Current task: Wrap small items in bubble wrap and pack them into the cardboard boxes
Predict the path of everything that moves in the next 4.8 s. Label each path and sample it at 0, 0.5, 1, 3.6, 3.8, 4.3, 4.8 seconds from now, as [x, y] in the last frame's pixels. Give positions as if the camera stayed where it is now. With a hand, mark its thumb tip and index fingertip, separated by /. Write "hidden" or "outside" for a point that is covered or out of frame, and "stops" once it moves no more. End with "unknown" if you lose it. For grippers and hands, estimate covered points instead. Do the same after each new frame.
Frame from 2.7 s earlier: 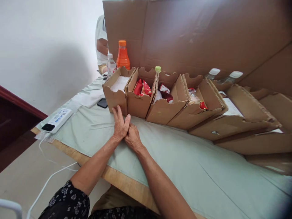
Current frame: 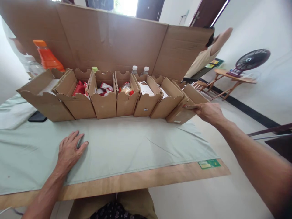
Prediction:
bunch of bubble wrap: hidden hidden [193, 100] [125, 157] [124, 156] [129, 151] [126, 150]
left hand: [84, 141]/[82, 135] [84, 141]/[83, 136] [83, 140]/[81, 134] [126, 144]/[124, 143] [126, 143]/[124, 142] [127, 152]/[128, 142] [125, 148]/[117, 125]
right hand: [195, 108]/[189, 108] [186, 105]/[186, 109] [195, 94]/[199, 95] unknown

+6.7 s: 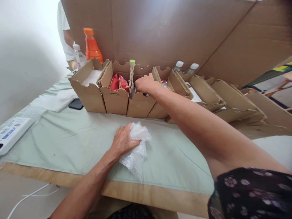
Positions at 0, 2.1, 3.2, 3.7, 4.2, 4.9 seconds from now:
bunch of bubble wrap: [136, 149] [130, 157] [126, 150] [87, 180] [15, 163] [63, 93]
bubble wrap sheet: [93, 77] [93, 77] [87, 73] outside [40, 104] hidden
left hand: [138, 140]/[134, 126] [128, 157]/[128, 139] [127, 152]/[128, 136] [90, 178]/[91, 154] [18, 151]/[15, 140] [74, 96]/[69, 84]
right hand: [133, 90]/[134, 89] [131, 125]/[128, 129] [94, 72]/[92, 72] [9, 64]/[7, 67] [97, 128]/[95, 126] [106, 129]/[103, 130]

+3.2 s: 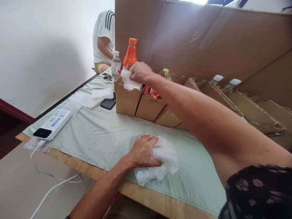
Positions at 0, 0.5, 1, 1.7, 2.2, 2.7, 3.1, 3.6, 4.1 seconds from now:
bunch of bubble wrap: [159, 161] [133, 186] [73, 155] [103, 95] [103, 98] stops
bubble wrap sheet: [130, 80] [68, 53] [95, 104] hidden hidden hidden hidden hidden hidden
left hand: [160, 163]/[159, 146] [133, 185]/[133, 159] [76, 144]/[70, 133] [109, 97]/[107, 86] [93, 80]/[89, 74] [108, 113]/[102, 103] [112, 112]/[104, 102] [140, 134]/[135, 126] [168, 187]/[167, 168]
right hand: [134, 79]/[131, 78] [90, 70]/[82, 70] [126, 131]/[123, 129] [135, 134]/[131, 135] [136, 134]/[131, 135] [135, 134]/[131, 135] [135, 134]/[131, 136] [133, 159]/[129, 152] outside

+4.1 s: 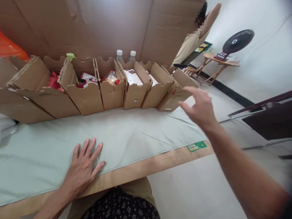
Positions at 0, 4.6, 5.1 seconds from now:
left hand: [102, 160]/[102, 145] [51, 174]/[59, 161] outside

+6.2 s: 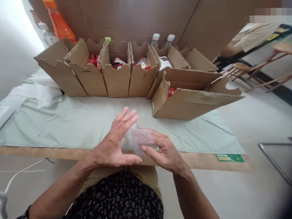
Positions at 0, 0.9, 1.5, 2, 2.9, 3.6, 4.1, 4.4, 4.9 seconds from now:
small bubble wrap pouch: [142, 140] [137, 129] [139, 130] [136, 132] [129, 130] [130, 129] [130, 129] [129, 129] [127, 130]
left hand: [140, 156]/[139, 120] [125, 130]/[124, 111] [133, 139]/[131, 124] [115, 124]/[116, 123] [117, 145]/[121, 143] [118, 140]/[115, 138] [121, 135]/[123, 132] [124, 140]/[125, 135] [121, 134]/[123, 129]
right hand: [141, 144]/[136, 144] [149, 129]/[151, 114] [156, 133]/[158, 124] [156, 127]/[154, 126] [129, 160]/[128, 139] [131, 148]/[129, 143] [137, 138]/[135, 133] [137, 141]/[132, 138] [135, 139]/[132, 134]

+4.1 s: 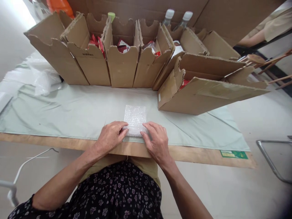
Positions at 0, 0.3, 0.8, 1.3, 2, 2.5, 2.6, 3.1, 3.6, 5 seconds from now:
cardboard box with red packets: [205, 87] [205, 87] [205, 87] [205, 87] [205, 87] [205, 87] [209, 90] [207, 94] [205, 94] [210, 102]
small bubble wrap pouch: [135, 121] [134, 122] [132, 123] [132, 126] [159, 140] outside outside [205, 85] [189, 92] [216, 110]
left hand: [126, 128]/[128, 124] [129, 133]/[130, 127] [126, 126]/[128, 121] [128, 124]/[127, 118] [152, 144]/[152, 145] [199, 95]/[202, 96] [195, 100]/[197, 103] [190, 105]/[194, 105] [190, 104]/[194, 103] unknown
right hand: [142, 131]/[140, 126] [142, 134]/[137, 131] [140, 132]/[137, 127] [136, 132]/[134, 125] [158, 144]/[157, 132] outside outside [213, 81]/[206, 82] [193, 89]/[191, 90] [244, 129]/[238, 116]

